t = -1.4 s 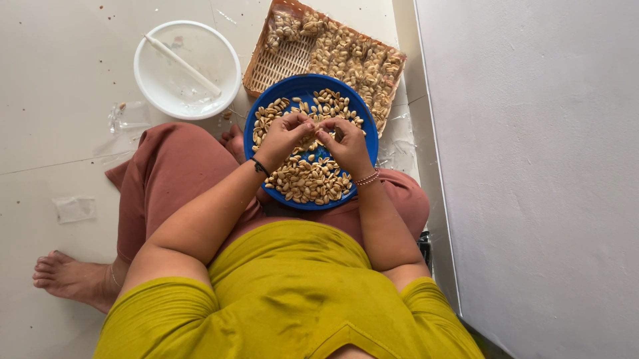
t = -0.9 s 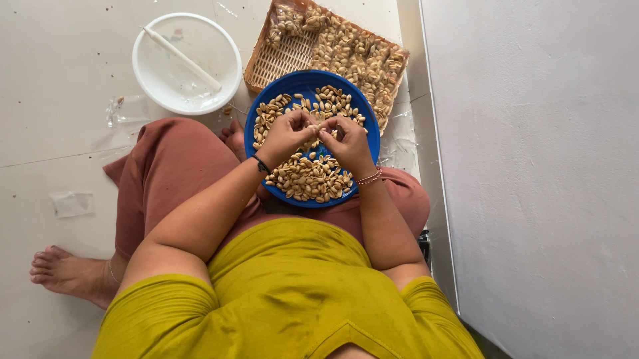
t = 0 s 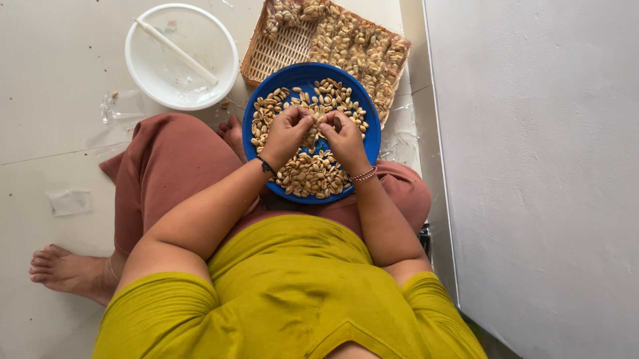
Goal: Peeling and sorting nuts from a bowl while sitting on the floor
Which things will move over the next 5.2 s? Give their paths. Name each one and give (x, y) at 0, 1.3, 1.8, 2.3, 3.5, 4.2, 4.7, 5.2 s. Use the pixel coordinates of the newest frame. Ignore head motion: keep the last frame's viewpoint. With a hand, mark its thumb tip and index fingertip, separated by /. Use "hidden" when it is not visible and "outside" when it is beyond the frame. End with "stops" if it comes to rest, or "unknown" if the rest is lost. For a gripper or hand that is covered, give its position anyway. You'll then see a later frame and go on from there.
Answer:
small clear plastic peanut bag: (312, 133) (308, 133) (309, 127) (315, 128) (337, 118) (335, 103) (303, 1) (293, 6)
metal spoon: (336, 124) (333, 124) (341, 121) (340, 125) (365, 125) (411, 131) (361, 30) (350, 26)
left hand: (315, 121)/(318, 119) (310, 116)/(312, 117) (314, 117)/(316, 112) (315, 117)/(317, 113) (333, 127)/(343, 104) (334, 128)/(331, 96) (278, 79)/(278, 67) (279, 79)/(280, 70)
right hand: (319, 125)/(318, 123) (315, 126)/(315, 127) (318, 120)/(319, 119) (321, 120)/(321, 120) (351, 118)/(350, 106) (345, 101)/(349, 98) (309, 2)/(311, 3) (302, 7)/(302, 9)

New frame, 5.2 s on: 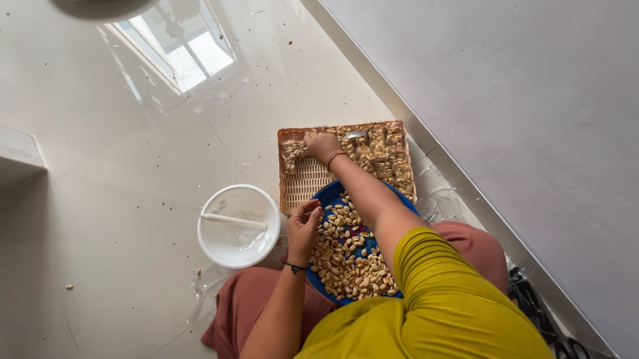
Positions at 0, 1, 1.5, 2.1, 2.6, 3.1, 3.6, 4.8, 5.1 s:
small clear plastic peanut bag: (306, 146) (328, 149) stops
metal spoon: (352, 136) (482, 215) (537, 274) (550, 257) (508, 239) (504, 235) (505, 236) (473, 229) (458, 236)
left hand: (320, 208)/(317, 200) (312, 207)/(305, 198) (318, 208)/(304, 198) (294, 211)/(286, 202) (221, 232)/(219, 230) (271, 234)/(261, 229) (241, 235)/(241, 226) (418, 223)/(416, 213) (428, 232)/(414, 230)
right hand: (312, 142)/(312, 143) (410, 205)/(417, 207) (459, 249)/(457, 246) (478, 224)/(475, 219) (447, 217)/(449, 219) (444, 220)/(442, 217) (445, 219)/(443, 218) (444, 228)/(438, 230) (432, 230)/(437, 234)

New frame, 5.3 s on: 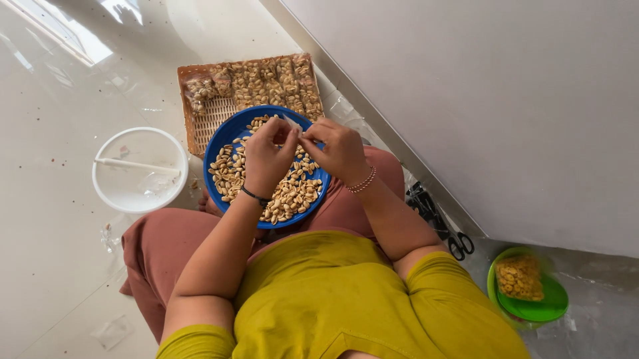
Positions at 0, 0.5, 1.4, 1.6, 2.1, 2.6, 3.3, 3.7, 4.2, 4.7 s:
small clear plastic peanut bag: (294, 130) (300, 144) (294, 138) (293, 139) (278, 143) (245, 144) (244, 139) (251, 141) (262, 141) (266, 148)
metal spoon: (338, 137) (365, 140) (322, 140) (319, 141) (320, 130) (320, 145) (303, 153) (311, 120) (291, 121) (275, 140)
left hand: (296, 131)/(291, 133) (292, 137)/(292, 142) (300, 141)/(294, 125) (300, 142)/(294, 127) (288, 143)/(276, 136) (256, 141)/(241, 137) (256, 138)/(241, 133) (264, 144)/(248, 137) (271, 148)/(256, 142) (275, 148)/(265, 144)
right hand: (302, 137)/(304, 142) (308, 134)/(301, 134) (299, 140)/(293, 137) (299, 139)/(292, 138) (299, 129)/(292, 132) (319, 117)/(322, 138) (307, 129)/(298, 151) (333, 88)/(316, 112) (292, 98)/(286, 118) (253, 137)/(264, 144)

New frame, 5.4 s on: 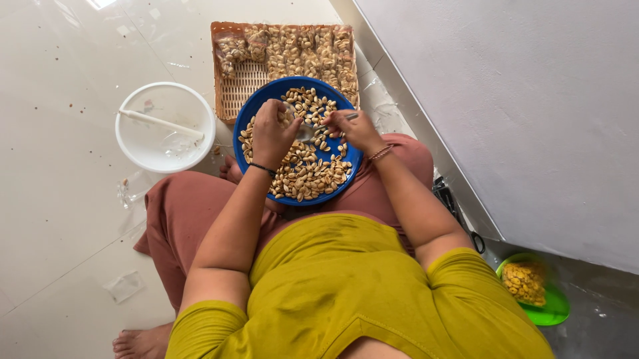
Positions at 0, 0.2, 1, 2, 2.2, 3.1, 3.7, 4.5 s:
small clear plastic peanut bag: (287, 116) (286, 115) (293, 119) (289, 121) (294, 120) (295, 119) (311, 120) (314, 127)
metal spoon: (323, 126) (315, 137) (320, 115) (352, 116) (350, 106) (344, 128) (344, 109) (340, 118)
left hand: (299, 121)/(284, 113) (300, 122)/(283, 114) (304, 129)/(290, 119) (304, 126)/(287, 115) (309, 129)/(295, 119) (315, 130)/(295, 112) (319, 125)/(314, 109) (311, 118)/(315, 115)
right hand: (332, 111)/(327, 122) (319, 117)/(313, 133) (324, 111)/(321, 115) (376, 90)/(357, 108) (373, 83)/(354, 99) (361, 107)/(340, 119) (317, 116)/(318, 109) (320, 120)/(318, 120)

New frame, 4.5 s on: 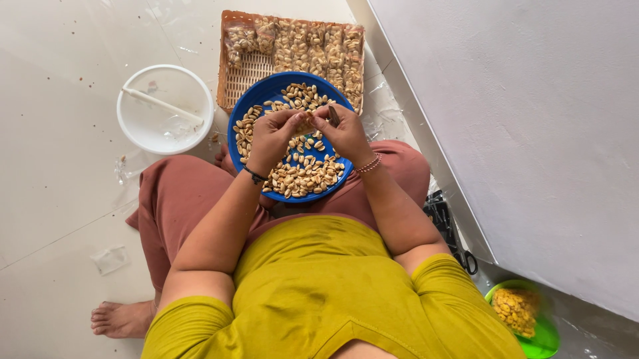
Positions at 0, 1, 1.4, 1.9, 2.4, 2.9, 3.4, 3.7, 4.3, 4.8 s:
small clear plastic peanut bag: (305, 124) (254, 105) (236, 95) (220, 76) (247, 41) (263, 25) (256, 16) (259, 11) (257, 27) (254, 46)
metal spoon: (332, 117) (357, 114) (343, 116) (345, 117) (347, 118) (359, 94) (359, 92) (357, 92) (357, 93) (446, 154)
left hand: (302, 114)/(307, 112) (257, 99)/(262, 97) (251, 99)/(251, 95) (236, 92)/(235, 86) (249, 61)/(251, 56) (256, 48)/(260, 47) (254, 50)/(253, 49) (252, 51)/(252, 40) (243, 42)/(243, 33) (154, 107)/(154, 98)
right hand: (311, 117)/(310, 116) (310, 108)/(311, 107) (300, 117)/(298, 114) (317, 184)/(319, 185) (362, 113)/(360, 116) (358, 77)/(350, 75) (357, 73)/(344, 75) (355, 73)/(342, 77) (353, 74)/(341, 77) (423, 155)/(422, 150)

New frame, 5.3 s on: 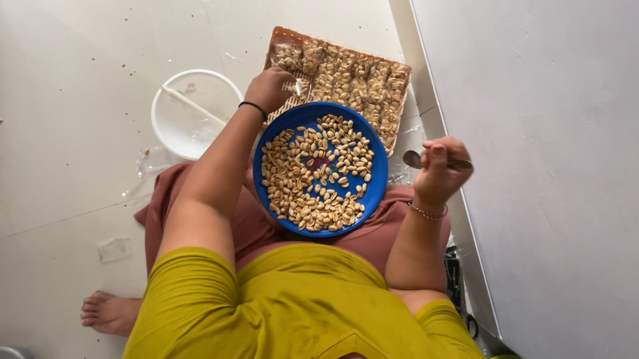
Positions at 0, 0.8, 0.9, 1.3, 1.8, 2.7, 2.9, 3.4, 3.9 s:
small clear plastic peanut bag: (299, 88) (301, 61) (301, 54) (297, 52) (296, 53) (290, 65) stops
metal spoon: (431, 162) (424, 145) (423, 145) (422, 146) (422, 146) (491, 238) (602, 348) hidden hidden
left hand: (292, 93)/(296, 83) (296, 75)/(299, 78) (287, 70)/(295, 75) (292, 68)/(293, 60) (291, 66)/(297, 65) (186, 129)/(182, 120) (211, 124)/(206, 113) (228, 131)/(221, 131) (217, 124)/(222, 126)
right hand: (441, 144)/(430, 149) (431, 125)/(418, 132) (427, 126)/(416, 131) (425, 127)/(414, 133) (424, 126)/(413, 132) (432, 188)/(437, 206) (449, 224)/(456, 238) (497, 265)/(505, 269) (562, 315)/(577, 311)

